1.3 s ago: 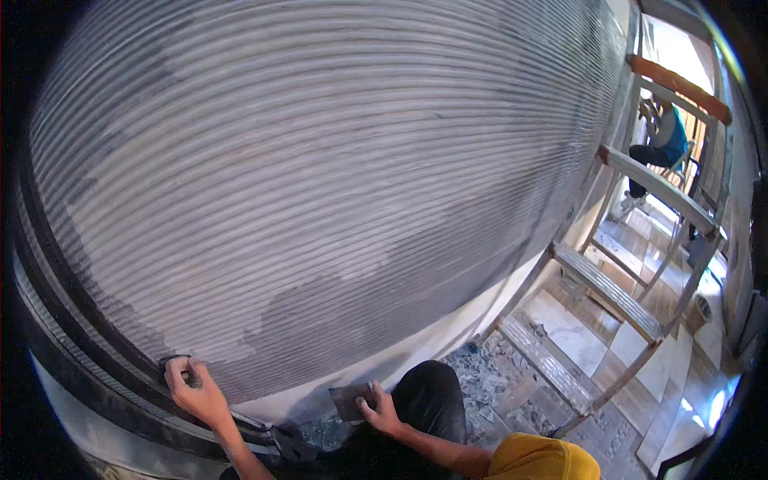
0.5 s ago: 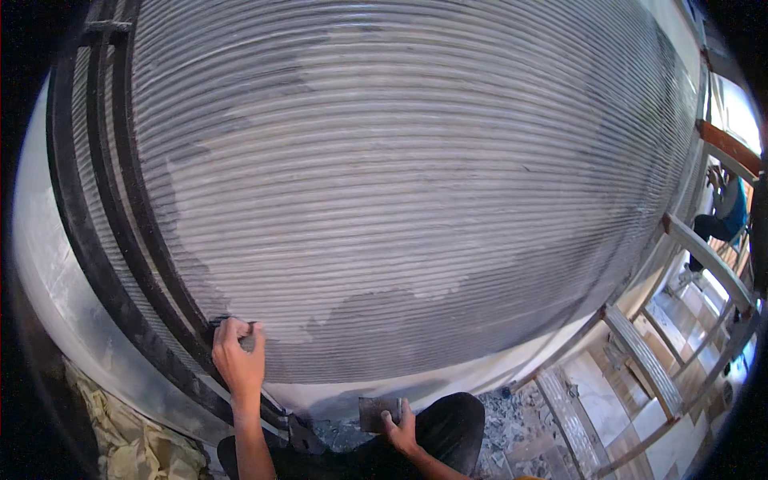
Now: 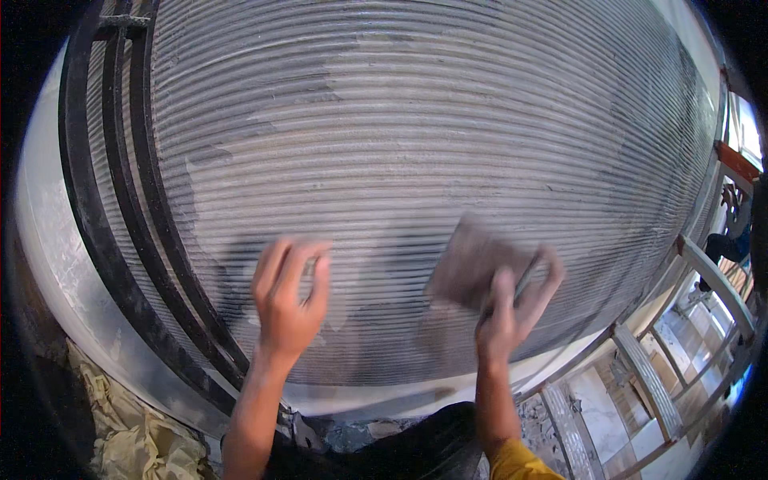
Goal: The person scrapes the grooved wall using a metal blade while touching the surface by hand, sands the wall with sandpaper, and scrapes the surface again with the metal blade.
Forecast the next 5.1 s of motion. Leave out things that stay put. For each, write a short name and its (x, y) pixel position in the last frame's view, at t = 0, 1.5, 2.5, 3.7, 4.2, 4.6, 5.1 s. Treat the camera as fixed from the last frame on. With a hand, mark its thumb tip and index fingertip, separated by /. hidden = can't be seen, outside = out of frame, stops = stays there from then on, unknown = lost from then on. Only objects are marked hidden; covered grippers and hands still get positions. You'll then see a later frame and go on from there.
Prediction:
square metal scraper blade: (478, 269) (467, 111) (480, 110) (493, 106) (584, 125) (579, 113) (578, 111)
left hand: (318, 258)/(318, 250) (437, 66)/(439, 54) (436, 69)/(443, 58) (441, 63)/(436, 53) (451, 51)/(438, 45) (578, 72)/(583, 59) (580, 70)/(587, 57)
right hand: (496, 275)/(529, 251) (498, 113)/(529, 97) (508, 104)/(526, 76) (519, 99)/(537, 72) (609, 122)/(621, 124) (609, 109)/(606, 106) (607, 106)/(604, 102)

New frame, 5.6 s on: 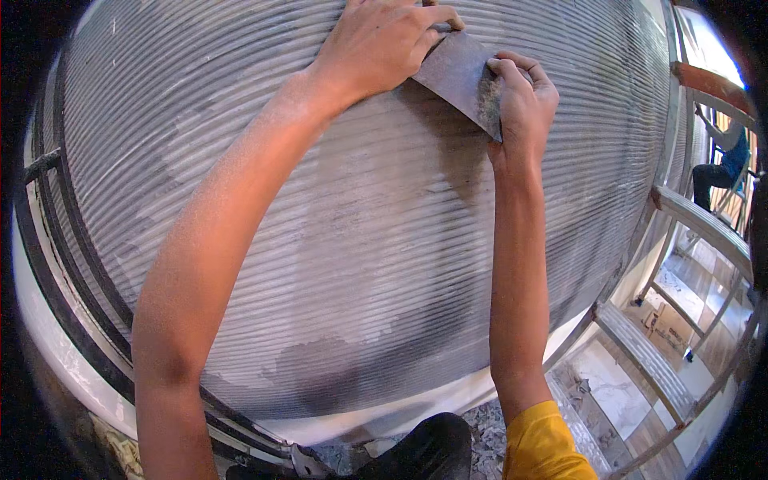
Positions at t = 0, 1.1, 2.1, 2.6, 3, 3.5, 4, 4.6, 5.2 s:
square metal scraper blade: (462, 79) (467, 77) (478, 68) (489, 75) (493, 70) (498, 66) (493, 73) (504, 66) (509, 57)
right hand: (495, 61)/(493, 57) (497, 59)/(494, 54) (504, 49)/(499, 46) (516, 45)/(503, 33) (514, 40)/(497, 29) (513, 36)/(495, 26) (509, 36)/(489, 27) (495, 21)/(479, 27) (494, 26)/(481, 30)

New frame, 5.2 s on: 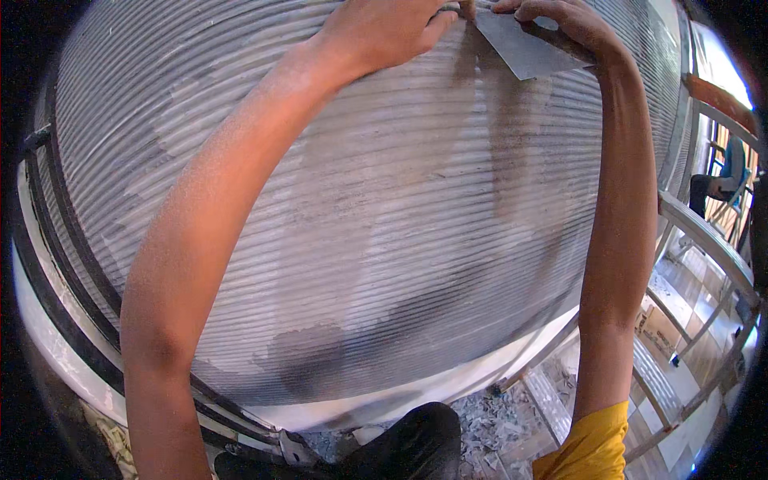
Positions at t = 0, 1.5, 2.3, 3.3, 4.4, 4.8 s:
square metal scraper blade: (528, 47) (520, 55) (530, 50) (522, 64) (492, 101) (485, 101)
left hand: (449, 11)/(458, 7) (446, 9)/(457, 1) (450, 8)/(460, 3) (451, 11)/(458, 8) (392, 44)/(410, 37) (393, 60)/(409, 48)
right hand: (516, 14)/(502, 17) (517, 18)/(505, 19) (519, 16)/(502, 17) (528, 29)/(508, 22) (504, 68)/(485, 52) (502, 65)/(485, 50)

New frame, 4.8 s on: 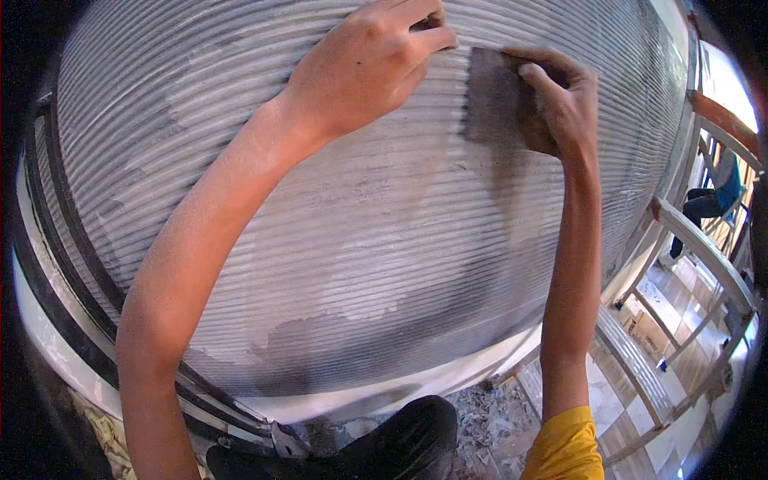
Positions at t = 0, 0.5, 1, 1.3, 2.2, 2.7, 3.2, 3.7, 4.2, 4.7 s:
square metal scraper blade: (506, 98) (498, 115) (277, 421) outside (366, 460) (354, 463) (351, 460) (364, 459) (372, 459) (369, 471)
piece of sandpaper: (362, 427) (352, 430) (345, 431) (352, 425) (401, 369) (453, 40) (506, 55) (488, 45) (494, 42) (489, 36)
left hand: (429, 49)/(445, 39) (448, 75)/(436, 60) (259, 428)/(257, 433) (256, 475)/outside (374, 413)/(367, 392) (360, 421)/(352, 400) (363, 417)/(354, 399) (377, 419)/(368, 399) (387, 420)/(379, 400) (383, 429)/(373, 408)
right hand: (527, 66)/(510, 50) (511, 66)/(498, 48) (352, 421)/(356, 419) (356, 430)/(359, 428) (415, 373)/(416, 373) (468, 76)/(462, 50) (503, 83)/(499, 62) (488, 77)/(482, 56) (496, 78)/(491, 58) (483, 70)/(478, 51)

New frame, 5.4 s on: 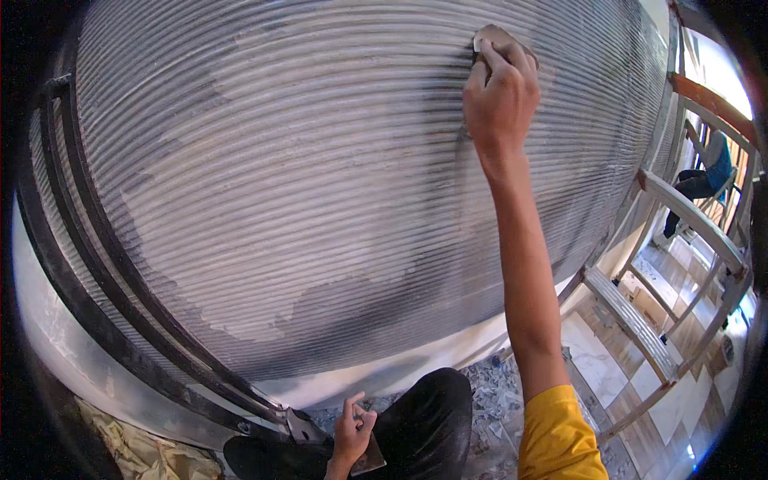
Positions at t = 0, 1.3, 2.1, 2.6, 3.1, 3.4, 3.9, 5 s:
square metal scraper blade: (368, 454) (370, 455) (367, 456) (364, 459) (358, 457) (361, 460) (349, 454) (343, 461)
piece of sandpaper: (498, 41) (477, 36) (461, 32) (473, 35) (465, 34) (498, 39) (386, 186) (336, 392)
left hand: (375, 410)/(362, 393) (377, 414)/(363, 398) (369, 416)/(356, 400) (365, 417)/(351, 402) (358, 415)/(345, 401) (361, 418)/(348, 403) (354, 405)/(338, 378) (337, 410)/(341, 410)
right hand: (485, 57)/(484, 41) (470, 68)/(467, 47) (475, 67)/(465, 41) (476, 71)/(479, 69) (469, 68)/(464, 42) (480, 65)/(473, 34) (429, 222)/(415, 209) (328, 280)/(371, 274)

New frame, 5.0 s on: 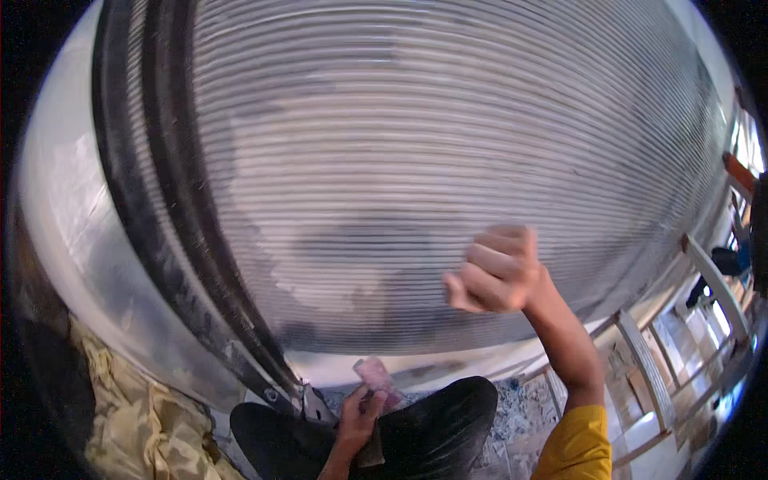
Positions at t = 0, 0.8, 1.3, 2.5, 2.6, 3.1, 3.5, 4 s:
square metal scraper blade: (371, 446) (343, 432) (384, 376) (348, 361) (331, 354) (329, 337) stops
piece of sandpaper: (376, 377) (359, 431) hidden hidden hidden hidden hidden hidden
left hand: (380, 394)/(381, 395) (316, 384)/(330, 397) (352, 366)/(346, 370) (356, 367)/(332, 339) (341, 368)/(324, 342) (326, 346)/(328, 335) (329, 342)/(329, 333) (332, 342)/(332, 330)
right hand: (451, 263)/(489, 266) (363, 439)/(359, 403) (390, 383)/(399, 380) (348, 392)/(345, 371) (327, 391)/(323, 360) (348, 340)/(358, 321) (344, 337)/(358, 316) (346, 336)/(361, 313)

